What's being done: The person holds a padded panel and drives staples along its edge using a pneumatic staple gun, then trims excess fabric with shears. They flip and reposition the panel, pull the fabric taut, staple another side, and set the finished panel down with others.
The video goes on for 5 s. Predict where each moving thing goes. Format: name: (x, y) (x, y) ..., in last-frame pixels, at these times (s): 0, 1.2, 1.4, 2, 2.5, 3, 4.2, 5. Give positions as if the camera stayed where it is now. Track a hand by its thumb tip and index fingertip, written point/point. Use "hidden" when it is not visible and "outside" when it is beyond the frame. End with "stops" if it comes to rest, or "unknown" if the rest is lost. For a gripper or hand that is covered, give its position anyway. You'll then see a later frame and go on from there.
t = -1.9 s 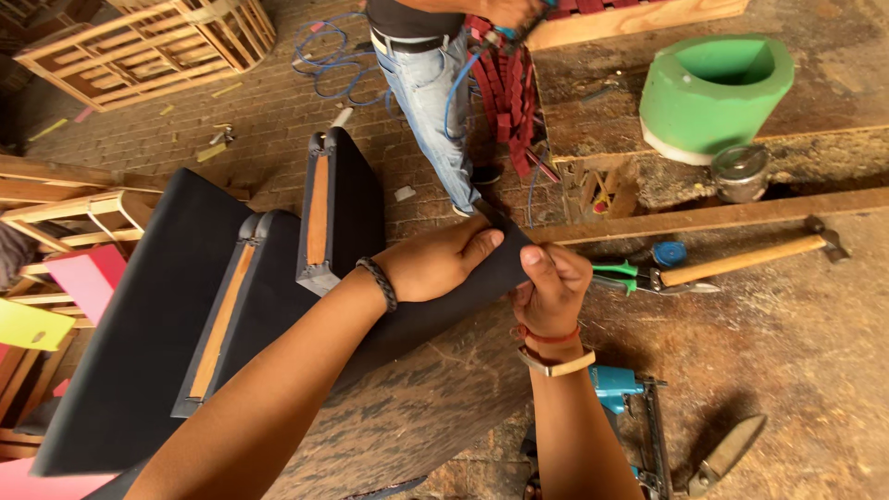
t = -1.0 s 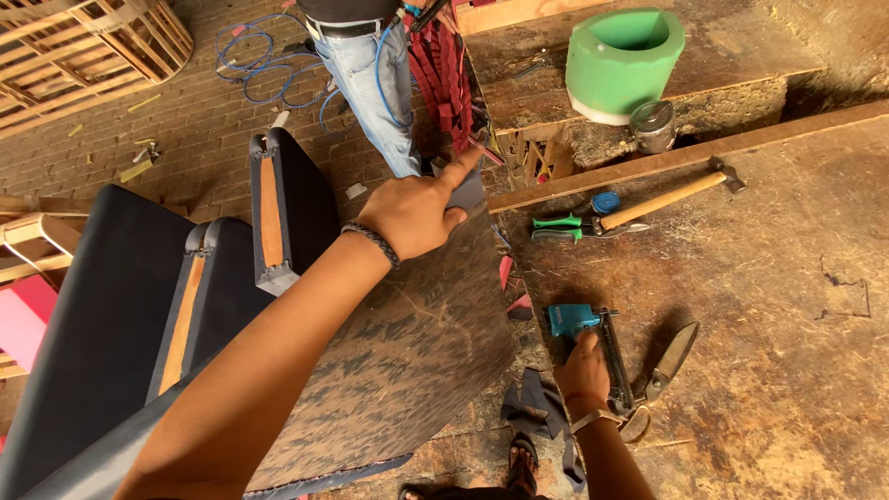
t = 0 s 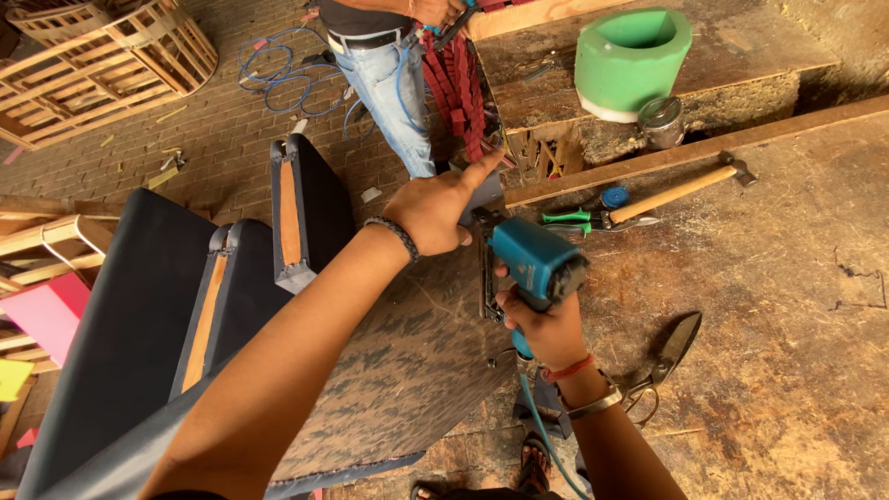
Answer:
large padded panel with dark fabric and patterned brown backing: (389, 340) (338, 316) (329, 303) (350, 309) (354, 321) (344, 334) (310, 353) (308, 348)
teal pneumatic staple gun: (528, 271) (539, 292) (539, 292) (620, 314) (610, 302) (497, 240) (393, 299) (357, 336)
left hand: (463, 242)/(495, 147) (349, 245)/(376, 242) (370, 214)/(385, 195) (390, 228)/(404, 156) (386, 236)/(403, 168) (386, 237)/(404, 164) (329, 266)/(328, 229) (332, 252)/(330, 223)
right hand: (503, 294)/(509, 265) (389, 237)/(386, 267) (393, 231)/(388, 252) (568, 330)/(591, 309) (594, 315)/(630, 294) (473, 254)/(481, 244) (386, 316)/(391, 300) (364, 359)/(377, 350)

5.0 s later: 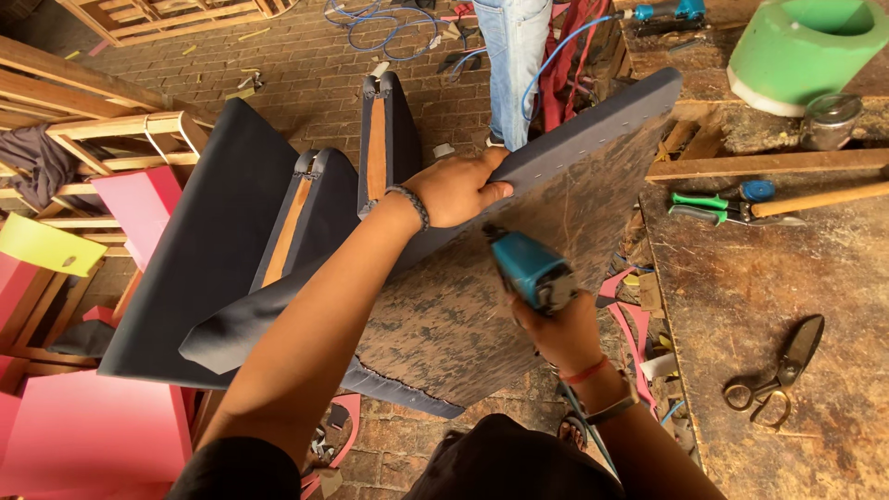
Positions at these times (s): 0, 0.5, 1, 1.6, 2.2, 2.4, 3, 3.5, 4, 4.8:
large padded panel with dark fabric and patterned brown backing: (458, 278) (510, 268) (455, 263) (418, 275) (400, 281) (389, 273) (363, 286) (376, 285) (384, 275) (428, 265)
teal pneumatic staple gun: (529, 274) (717, 303) (698, 308) stops
left hand: (509, 187)/(503, 158) (502, 203)/(464, 191) (376, 245)/(331, 247) (240, 327)/(285, 271) (299, 298)/(323, 276) (309, 295)/(326, 290) (290, 330)/(281, 288) (292, 307)/(287, 297) (257, 262)/(293, 243) (300, 314)/(321, 279)
right hand: (514, 299)/(524, 294) (685, 313)/(711, 305) (502, 290)/(494, 279) (285, 327)/(249, 297) (279, 278)/(257, 263) (276, 260)/(236, 261) (280, 315)/(267, 308) (326, 341)/(318, 332) (300, 300)/(312, 327) (306, 325)/(303, 323)

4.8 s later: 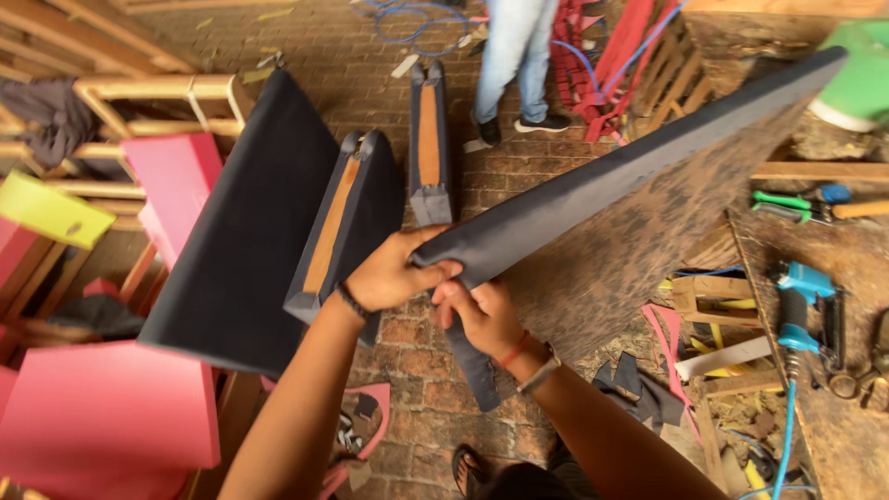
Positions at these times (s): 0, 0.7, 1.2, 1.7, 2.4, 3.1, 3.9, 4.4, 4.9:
large padded panel with dark fabric and patterned brown backing: (597, 229) (574, 239) (572, 221) (590, 210) (580, 219) (618, 214) (621, 213) (617, 231) (613, 224)
teal pneumatic staple gun: (806, 306) (810, 304) (780, 287) (526, 304) (497, 306) (592, 299) (579, 287) (532, 325) (626, 282)
left hand: (457, 272)/(470, 240) (402, 278)/(379, 259) (405, 274)/(382, 245) (438, 256)/(417, 220) (445, 263)/(431, 216) (510, 201)/(513, 205) (498, 256)/(543, 180) (519, 221)/(537, 185) (580, 183)/(584, 164)
right hand: (451, 287)/(438, 286) (754, 322)/(791, 307) (744, 301)/(778, 307) (527, 334)/(520, 304) (493, 333)/(506, 339) (562, 336)/(567, 325) (549, 324)/(548, 305) (523, 358)/(532, 353) (593, 324)/(589, 297)

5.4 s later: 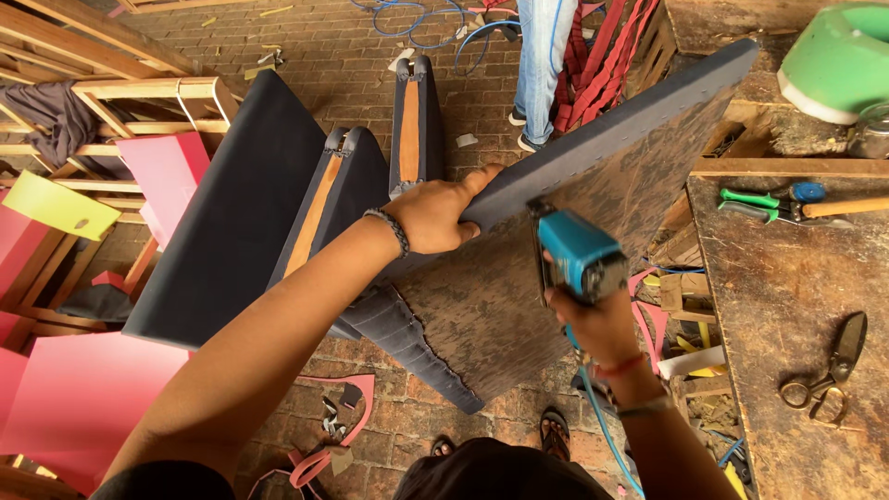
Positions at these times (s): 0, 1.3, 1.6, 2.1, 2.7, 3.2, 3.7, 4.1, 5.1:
large padded panel with dark fabric and patterned brown backing: (521, 250) (545, 230) (542, 230) (524, 262) (544, 256) (584, 250) (558, 242) (472, 242) (315, 385)
teal pneumatic staple gun: (575, 264) (495, 299) (468, 308) (615, 278) (688, 231) (761, 304) (687, 318) stops
left hand: (474, 232)/(500, 163) (478, 193)/(501, 164) (476, 191)/(498, 165) (477, 241)/(489, 177) (526, 225)/(509, 184) (589, 197)/(548, 179) (580, 179)/(533, 174) (425, 217)/(375, 228) (486, 333)/(455, 288)
right hand: (552, 293)/(553, 260) (482, 333)/(500, 342) (477, 336)/(478, 325) (585, 307)/(591, 283) (645, 262)/(653, 229) (724, 319)/(759, 295) (720, 106)/(761, 76) (652, 105)/(639, 105) (455, 338)/(469, 350)

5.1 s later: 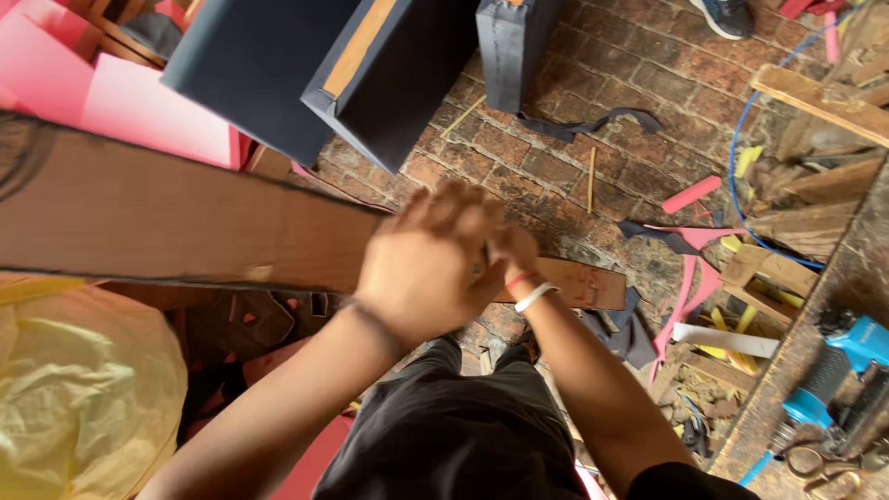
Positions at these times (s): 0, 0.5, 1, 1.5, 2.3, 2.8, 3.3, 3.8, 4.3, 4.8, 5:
large padded panel with dark fabric and patterned brown backing: (299, 239) (307, 286) (336, 264) (408, 233) (521, 213) (498, 203) (351, 151) (399, 192) (402, 149) (463, 163) (431, 159)
left hand: (497, 281)/(481, 211) (380, 286)/(335, 267) (272, 213)/(251, 245) (284, 207)/(289, 223) (428, 223)/(429, 234) (410, 178)/(423, 174) outside (116, 13)/(174, 83) (120, 30)/(157, 63) (235, 70)/(272, 107) (199, 45)/(251, 45)
right hand: (478, 233)/(489, 250) (491, 273)/(509, 295) (577, 206)/(608, 222) (433, 146)/(546, 156) (494, 126)/(602, 111) (463, 118)/(544, 100) (224, 328)/(228, 307) (671, 14)/(709, 19) outside outside (535, 27)/outside

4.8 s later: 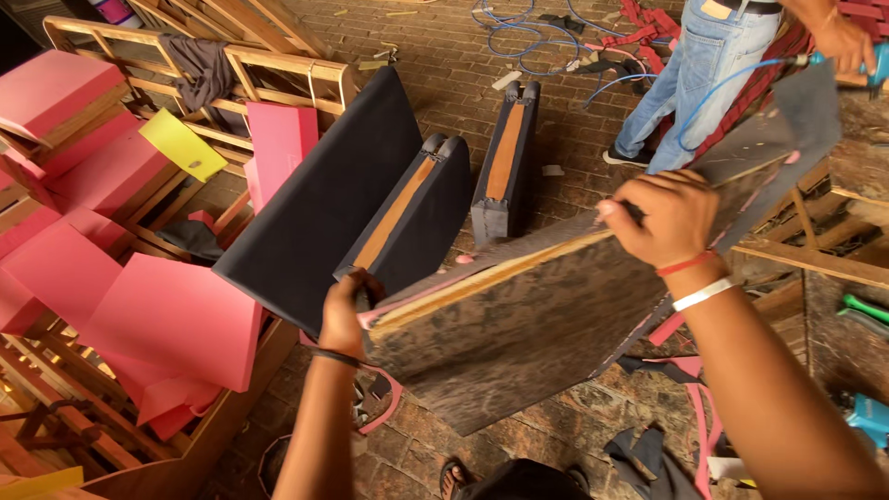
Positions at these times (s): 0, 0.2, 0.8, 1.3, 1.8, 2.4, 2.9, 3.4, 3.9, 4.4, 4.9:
large padded panel with dark fabric and patterned brown backing: (542, 312) (535, 309) (580, 319) (571, 302) (557, 304) (553, 318) (553, 308) (576, 306) (523, 300) (593, 273) (548, 264)
teal pneumatic staple gun: (868, 424) (868, 424) (868, 424) (868, 424) (868, 424) (887, 460) (669, 303) (718, 333) (874, 434) hidden hidden
left hand: (356, 264)/(378, 287) (392, 251)/(396, 249) (530, 258)/(534, 250) (578, 205)/(568, 228) (550, 258)/(579, 230) (551, 258)/(574, 221) (558, 257)/(599, 210) (558, 288)/(596, 190) (343, 338)/(341, 329) (466, 342)/(448, 332) (444, 352)/(453, 334)
right hand: (599, 204)/(621, 210) (595, 231)/(595, 208) (624, 259)/(595, 262) (603, 239)/(609, 217) (550, 267)/(544, 288) (841, 457)/(867, 454) (601, 331)/(607, 329) (662, 348)/(667, 351) (806, 424)/(834, 418) (546, 225)/(533, 220) (476, 289)/(458, 297)

